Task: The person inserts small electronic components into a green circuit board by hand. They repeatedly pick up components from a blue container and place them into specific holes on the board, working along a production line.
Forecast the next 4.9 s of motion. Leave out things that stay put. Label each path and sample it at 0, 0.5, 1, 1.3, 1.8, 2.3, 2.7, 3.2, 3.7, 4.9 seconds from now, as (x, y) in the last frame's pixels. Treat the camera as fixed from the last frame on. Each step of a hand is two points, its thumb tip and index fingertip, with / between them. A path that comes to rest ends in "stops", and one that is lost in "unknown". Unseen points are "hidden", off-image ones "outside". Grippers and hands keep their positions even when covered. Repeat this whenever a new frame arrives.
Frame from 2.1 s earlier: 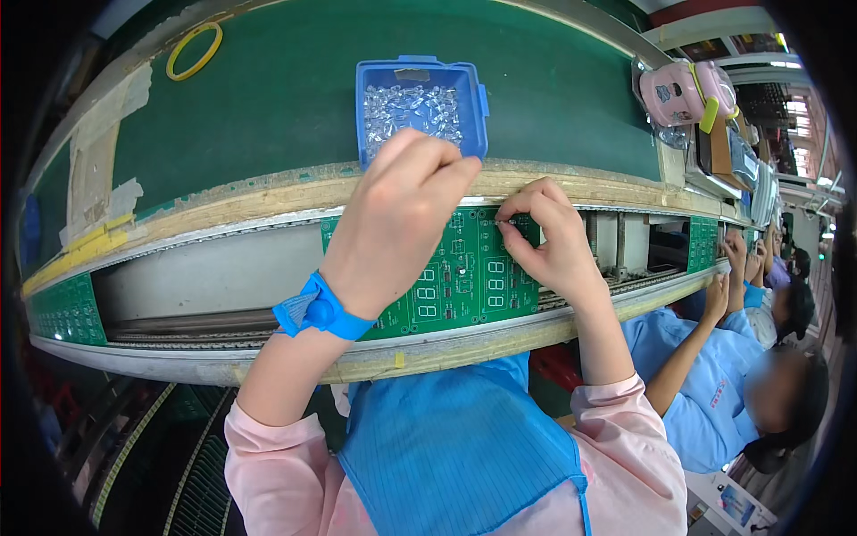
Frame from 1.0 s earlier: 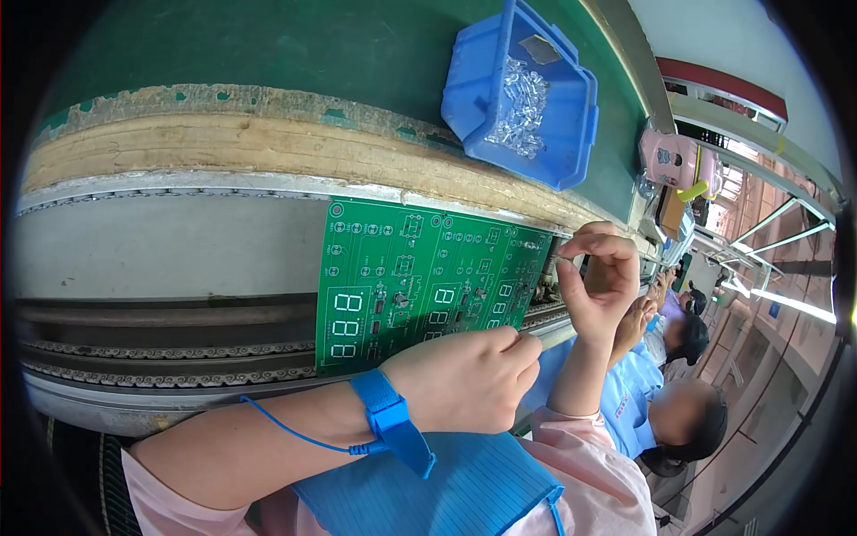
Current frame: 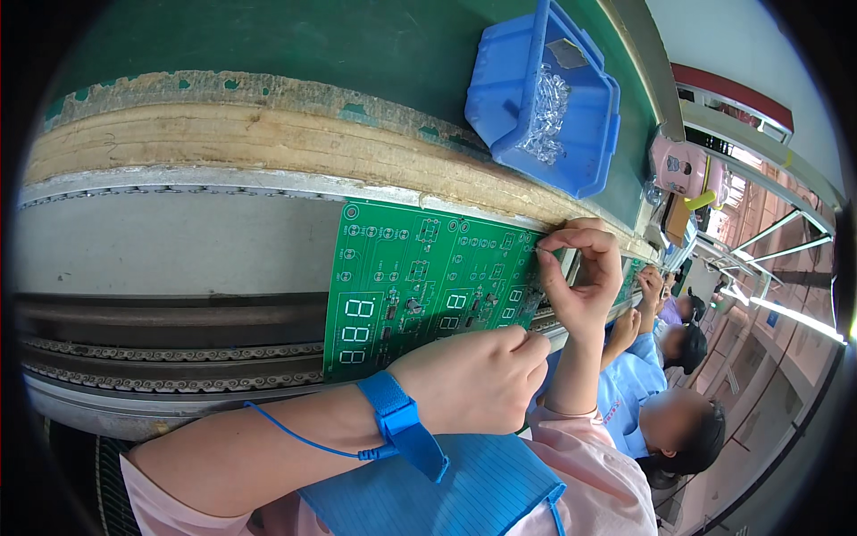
small clear LED: hidden hidden (526, 301) (519, 306) (505, 298) (490, 237) (490, 235) (503, 239) (503, 239) hidden
small clear LED: hidden hidden hidden hidden hidden (626, 174) (551, 275) (531, 274) (558, 315) (516, 253)
left hand: (488, 382)/(474, 379) (485, 380)/(476, 373) (511, 310)/(525, 306) (507, 321)/(529, 308) (489, 298)/(514, 297) (476, 237)/(497, 225) (476, 237)/(500, 221) (487, 245)/(510, 227) (483, 98)/(485, 81) (458, 235)/(480, 221)
right hand: (541, 254)/(562, 238) (542, 257)/(556, 246) (545, 260)/(561, 230) (569, 132)/(568, 126) (475, 95)/(475, 90) (613, 185)/(619, 167) (545, 278)/(542, 268) (521, 281)/(521, 268) (544, 311)/(546, 299) (509, 253)/(526, 246)

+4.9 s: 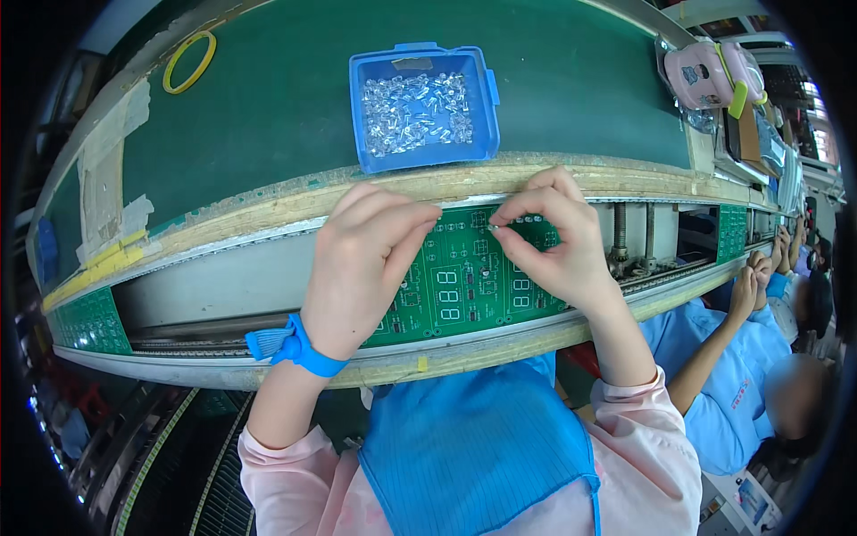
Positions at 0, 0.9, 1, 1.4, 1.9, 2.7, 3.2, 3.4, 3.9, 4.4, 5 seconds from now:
small clear LED: (491, 226) (464, 225) stops
small clear LED: (441, 217) (440, 228) (440, 229) (441, 228) (436, 233) (434, 227) (428, 228) (427, 229) (441, 228) (449, 227) (449, 227)
small clear LED: hidden hidden hidden hidden hidden hidden (515, 188) (531, 241) (532, 255) (543, 259) (548, 266)
left hand: (422, 226)/(431, 211) (418, 248)/(430, 229) (417, 248)/(429, 229) (417, 249)/(431, 230) (415, 245)/(422, 237) (415, 233)/(417, 233) (413, 235)/(410, 239) (411, 238)/(408, 241) (421, 234)/(429, 230) (427, 219)/(428, 206) (401, 125)/(406, 121)
right hand: (506, 230)/(507, 218) (479, 229)/(485, 219) (479, 230)/(485, 220) (480, 232)/(479, 223) (468, 130)/(477, 115) (420, 117)/(419, 110) (532, 199)/(530, 189) (540, 253)/(540, 243) (538, 259)/(540, 251) (548, 265)/(549, 256) (553, 274)/(556, 261)

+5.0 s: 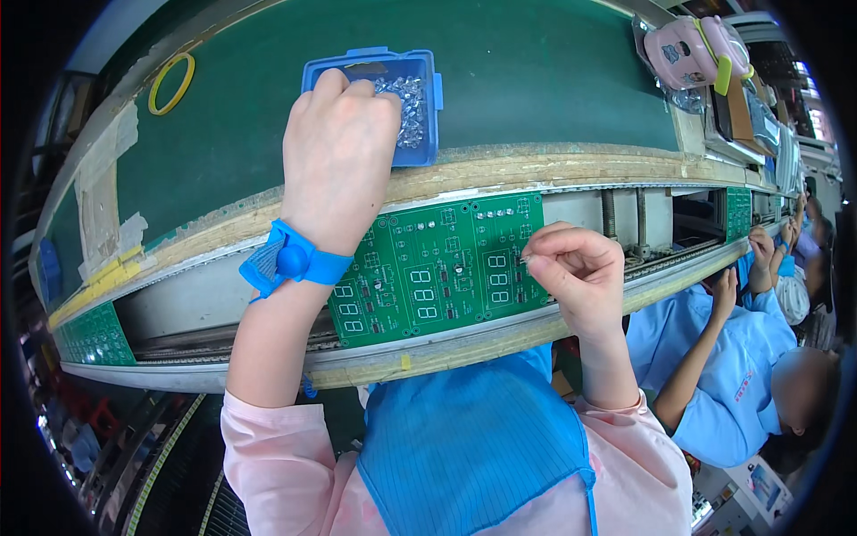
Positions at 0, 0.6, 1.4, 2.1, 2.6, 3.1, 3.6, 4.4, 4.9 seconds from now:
small clear LED: (525, 259) (501, 230) (491, 226) hidden hidden hidden hidden hidden hidden
small clear LED: hidden hidden (380, 221) (421, 230) (407, 234) (433, 222) hidden hidden hidden
small clear LED: hidden hidden hidden hidden hidden hidden hidden (520, 248) (522, 278)
left hand: (369, 128)/(375, 124) (373, 108)/(370, 98) (357, 240)/(365, 219) (401, 247)/(416, 228) (395, 244)/(400, 232) (420, 228)/(420, 218) (427, 229)/(426, 220) (445, 226)/(450, 215) (367, 106)/(369, 90)
right hand: (531, 267)/(532, 253) (509, 233)/(514, 222) (499, 232)/(509, 216) (508, 194)/(520, 174) (403, 126)/(410, 123) (394, 133)/(397, 130) (389, 121)/(387, 104) (529, 239)/(510, 231) (524, 281)/(518, 265)

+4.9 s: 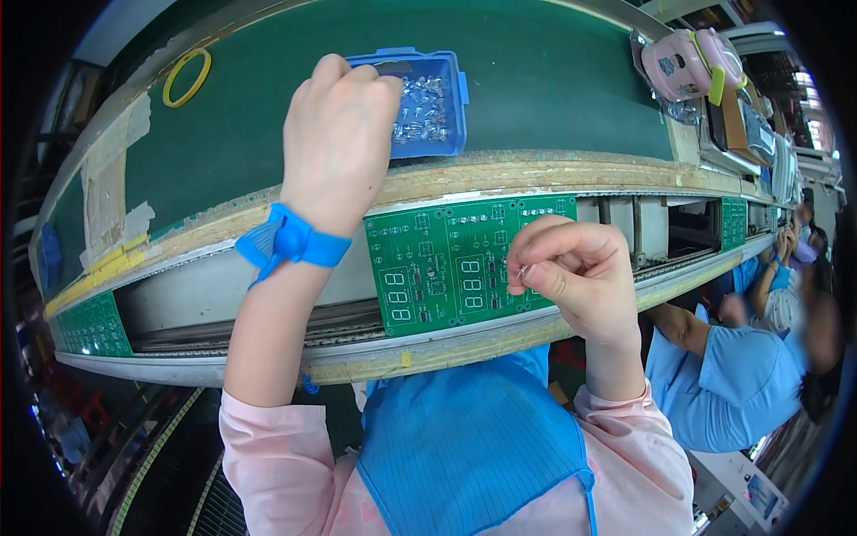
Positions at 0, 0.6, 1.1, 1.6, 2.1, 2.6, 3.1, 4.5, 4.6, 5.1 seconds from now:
small clear LED: (522, 272) (508, 262) (495, 260) (467, 223) (464, 218) (462, 216) (461, 217) hidden hidden hidden
small clear LED: hidden hidden hidden hidden hidden hidden (435, 195) (432, 238) (432, 237) (426, 238)
left hand: (378, 110)/(381, 95) (383, 119)/(387, 115) (389, 120)/(394, 117) (390, 119)/(397, 110) (393, 115)/(395, 110) (399, 118)/(407, 101) (418, 202)/(424, 182) (421, 245)/(423, 230) stops
right hand: (525, 275)/(518, 260) (508, 266)/(507, 248) (506, 265)/(504, 253) (476, 228)/(478, 214) (477, 222)/(478, 203) (475, 221)/(482, 202) (474, 221)/(480, 204) (397, 117)/(398, 113) (393, 117)/(396, 114) (379, 119)/(384, 118)

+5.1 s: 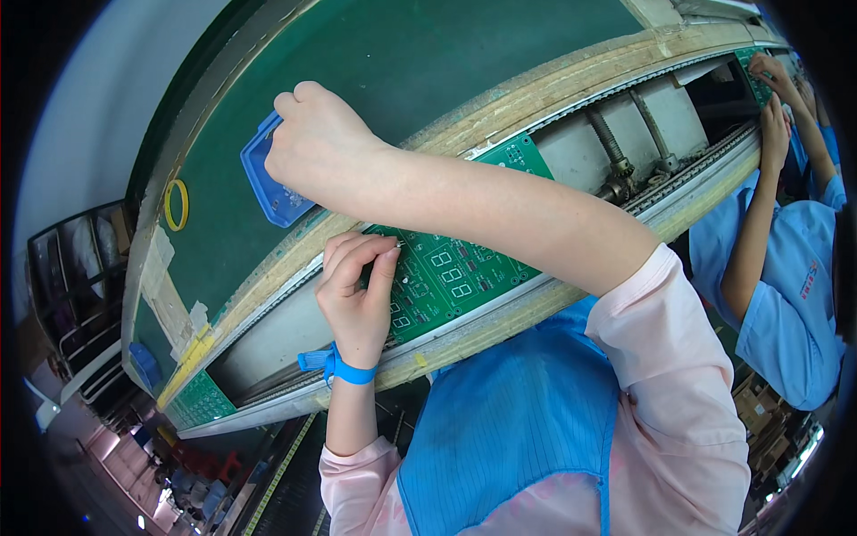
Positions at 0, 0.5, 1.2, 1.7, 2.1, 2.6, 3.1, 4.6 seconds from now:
green circuit board: (462, 247) (462, 247) (462, 247) (462, 242) (482, 232) (512, 218) stops
small clear LED: hidden hidden hidden hidden (502, 278) (503, 256) (474, 293) (429, 216)
left hand: (394, 251)/(389, 242) (396, 250)/(387, 244) (405, 243)/(400, 238) (412, 250)/(397, 248) (404, 264)/(376, 271) (305, 166)/(294, 162) (314, 170)/(320, 163) (386, 246)/(380, 232)
right hand: (312, 165)/(316, 162) (317, 185)/(318, 170) (482, 317)/(483, 312) (484, 312)/(487, 306) (507, 278)/(502, 271) (512, 264)/(501, 248) (483, 296)/(477, 284) (446, 211)/(437, 205)

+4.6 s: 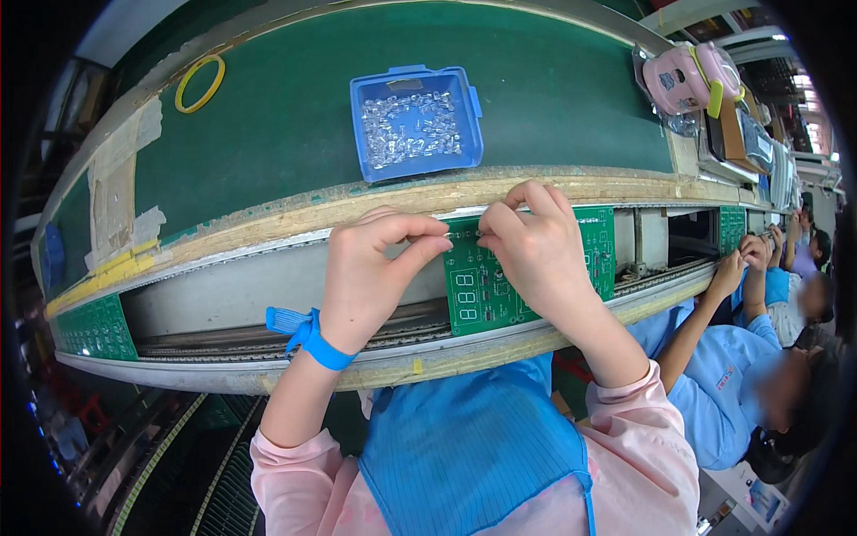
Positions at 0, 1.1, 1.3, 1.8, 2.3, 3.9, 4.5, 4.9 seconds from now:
green circuit board: (103, 330) (103, 330) (103, 330) (103, 330) (103, 330) (113, 331) (374, 287) (474, 281)
small clear LED: hidden hidden hidden hidden (534, 266) (391, 442) (463, 345) (549, 222)
left hand: (440, 245)/(440, 230) (441, 241)/(439, 228) (439, 240)/(439, 229) (447, 243)/(455, 228) (447, 216)/(450, 201) (148, 287)/(121, 307) (473, 328)/(451, 280) (471, 210)/(466, 189)
right hand: (494, 238)/(494, 230) (401, 146)/(404, 139) (429, 159)/(431, 145) (485, 272)/(483, 265) (533, 264)/(525, 260) (397, 449)/(393, 440) (471, 347)/(462, 341) (555, 225)/(553, 221)

